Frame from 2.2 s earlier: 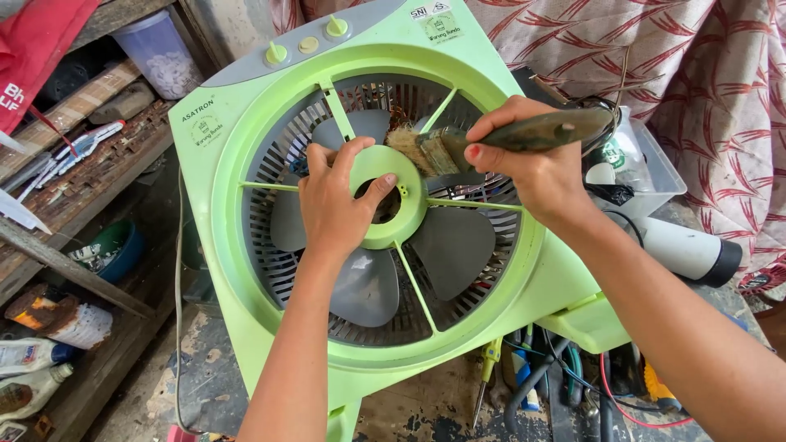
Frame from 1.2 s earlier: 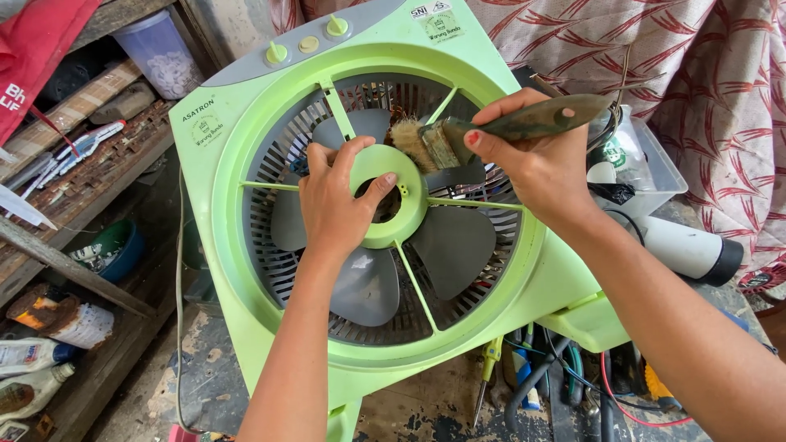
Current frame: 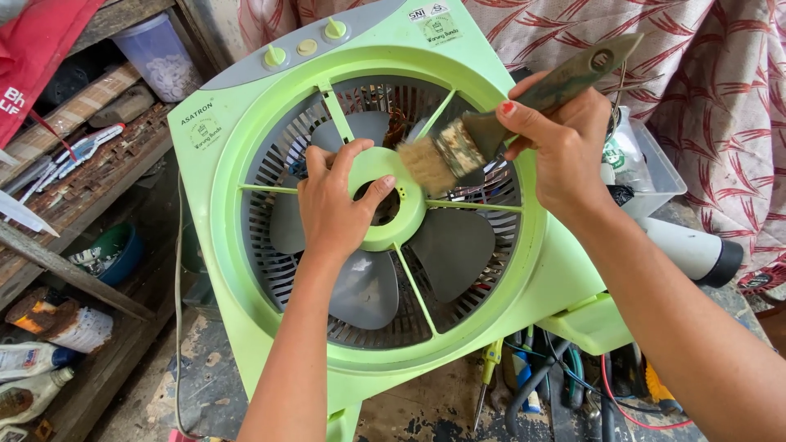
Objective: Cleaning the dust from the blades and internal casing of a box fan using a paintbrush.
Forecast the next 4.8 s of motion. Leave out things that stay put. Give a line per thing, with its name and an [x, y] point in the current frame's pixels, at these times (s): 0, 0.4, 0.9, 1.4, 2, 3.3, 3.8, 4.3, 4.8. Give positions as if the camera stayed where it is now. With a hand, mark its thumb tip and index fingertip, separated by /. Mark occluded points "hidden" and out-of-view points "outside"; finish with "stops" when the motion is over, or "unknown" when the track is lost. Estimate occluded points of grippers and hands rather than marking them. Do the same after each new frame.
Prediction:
paintbrush with dark green handle: [516, 113] [514, 111] [519, 113] [515, 119] [498, 124] [528, 99] [348, 217] [361, 234] [414, 162]
left hand: [391, 177]/[371, 148] [390, 177]/[372, 147] [390, 177]/[372, 147] [391, 176]/[372, 147] [384, 182]/[370, 145] [352, 207]/[318, 169] [320, 290]/[313, 288] [334, 284]/[335, 285] [356, 281]/[337, 284]
right hand: [500, 109]/[508, 106] [496, 108]/[503, 106] [505, 108]/[511, 108] [507, 111]/[511, 110] [492, 106]/[493, 105] [520, 88]/[525, 77] [332, 235]/[379, 228] [347, 238]/[352, 234] [383, 179]/[387, 168]

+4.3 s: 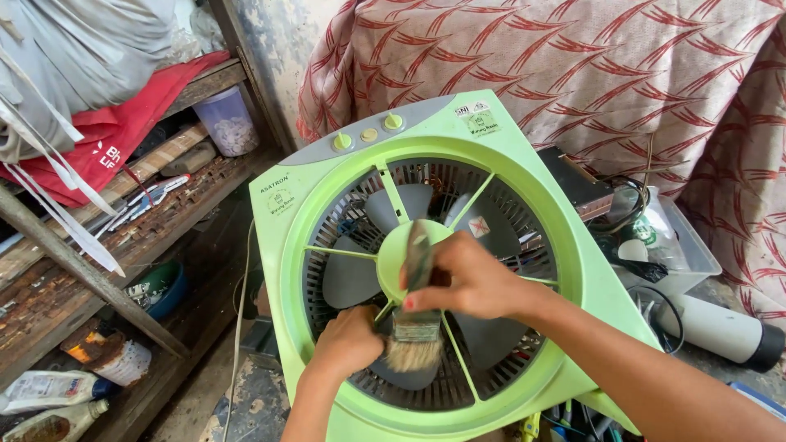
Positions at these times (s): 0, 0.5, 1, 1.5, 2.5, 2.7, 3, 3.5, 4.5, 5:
paintbrush with dark green handle: [416, 298] [466, 240] [481, 225] [468, 235] [478, 222] [486, 228] [487, 225] [488, 218] [470, 248] [454, 296]
left hand: [382, 340]/[381, 340] [401, 338]/[381, 339] [394, 340]/[375, 344] [394, 340]/[374, 345] [401, 345]/[380, 331] [395, 339]/[381, 327] [392, 337]/[379, 326] [393, 339]/[381, 330] [396, 332]/[381, 326] [388, 324]/[373, 344]
right hand: [405, 303]/[408, 297] [439, 252]/[441, 242] [452, 239]/[454, 224] [447, 248]/[446, 238] [454, 236]/[459, 216] [470, 234]/[472, 216] [468, 240]/[470, 219] [468, 229]/[470, 210] [446, 265]/[443, 250] [435, 321]/[430, 306]

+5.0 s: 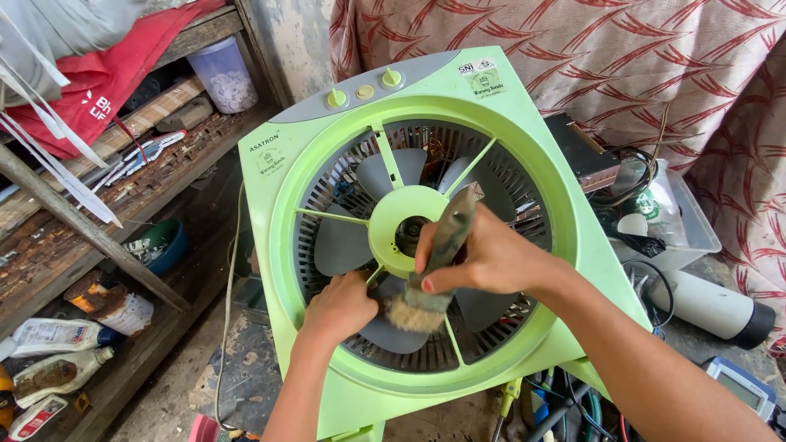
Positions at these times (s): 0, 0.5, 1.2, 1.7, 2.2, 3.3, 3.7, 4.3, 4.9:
paintbrush with dark green handle: [441, 260] [418, 290] [405, 300] [414, 281] [413, 310] [413, 303] [411, 300] [410, 295] [417, 304]
left hand: [377, 287]/[362, 305] [368, 295]/[364, 312] stops
right hand: [420, 284]/[416, 269] [397, 310]/[401, 304] [380, 317]/[384, 315] [397, 291]/[392, 291] [398, 332]/[394, 325] [391, 319]/[395, 318] [389, 318]/[393, 317] [388, 310]/[388, 308] [399, 326]/[401, 328]

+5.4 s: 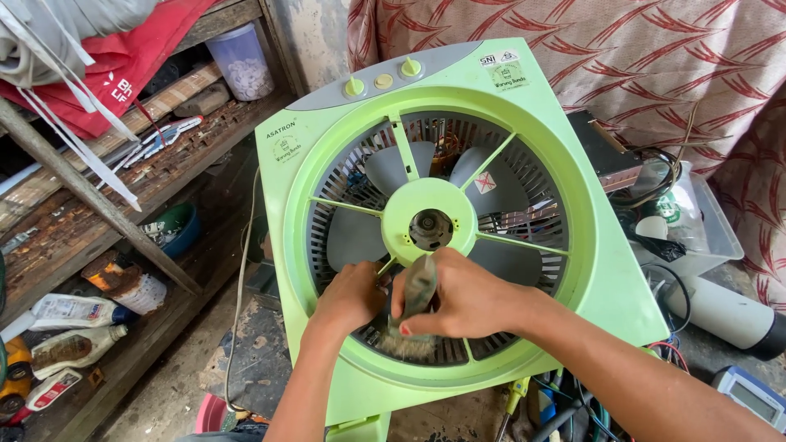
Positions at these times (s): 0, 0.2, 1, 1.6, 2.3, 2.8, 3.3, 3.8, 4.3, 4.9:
paintbrush with dark green handle: [415, 307] [427, 270] [427, 274] [415, 309] [423, 294] [418, 304] [421, 285] [451, 247] [488, 198] [499, 198]
left hand: [379, 284]/[373, 299] [378, 286]/[371, 301] [379, 289]/[370, 303] [381, 286]/[371, 301] [381, 287]/[372, 302] [379, 289]/[370, 301] [382, 282]/[375, 301] [378, 282]/[375, 296] [392, 277]/[386, 281] [399, 292]/[392, 284]
right hand: [398, 328]/[397, 326] [409, 290]/[407, 287] [409, 285]/[407, 283] [397, 327]/[393, 324] [402, 313]/[400, 313] [399, 324]/[397, 322] [403, 303]/[397, 299] [426, 258]/[424, 246] [460, 196]/[464, 197] [479, 204]/[486, 195]

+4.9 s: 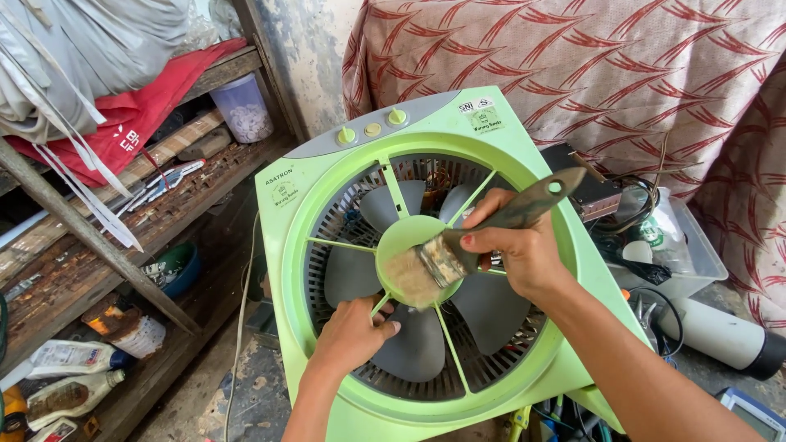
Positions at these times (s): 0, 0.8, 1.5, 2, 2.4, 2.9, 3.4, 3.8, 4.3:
paintbrush with dark green handle: [484, 233] [460, 262] [438, 296] [425, 321] [424, 333] [423, 350] [472, 248] [482, 233] [496, 220]
left hand: [397, 326]/[390, 317] [393, 327]/[388, 321] [381, 323]/[375, 332] [376, 325]/[374, 329] [378, 322]/[376, 334] [377, 323]/[371, 334] [384, 324]/[378, 333] [384, 324]/[380, 333] [384, 328]/[385, 327]
right hand: [466, 239]/[472, 230] [443, 273]/[441, 262] [428, 297]/[425, 310] [415, 329]/[411, 336] [411, 340]/[412, 349] [411, 363]/[407, 372] [440, 259]/[440, 248] [455, 240]/[456, 227] [466, 223]/[467, 211]

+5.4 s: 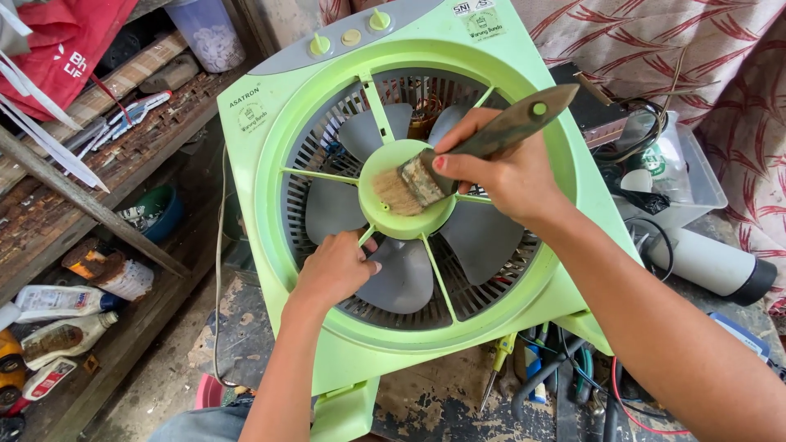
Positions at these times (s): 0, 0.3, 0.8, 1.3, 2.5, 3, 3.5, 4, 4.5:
paintbrush with dark green handle: [474, 150] [485, 148] [481, 143] [488, 137] [528, 109] [501, 132] [509, 129] [497, 134] [481, 149]
right hand: [435, 163]/[441, 150] [442, 154]/[444, 139] [443, 137]/[449, 126] [445, 139]/[454, 127] [485, 104]/[490, 94] [461, 142]/[462, 125] [469, 135]/[475, 116] [460, 145]/[462, 130] [449, 166]/[450, 150]

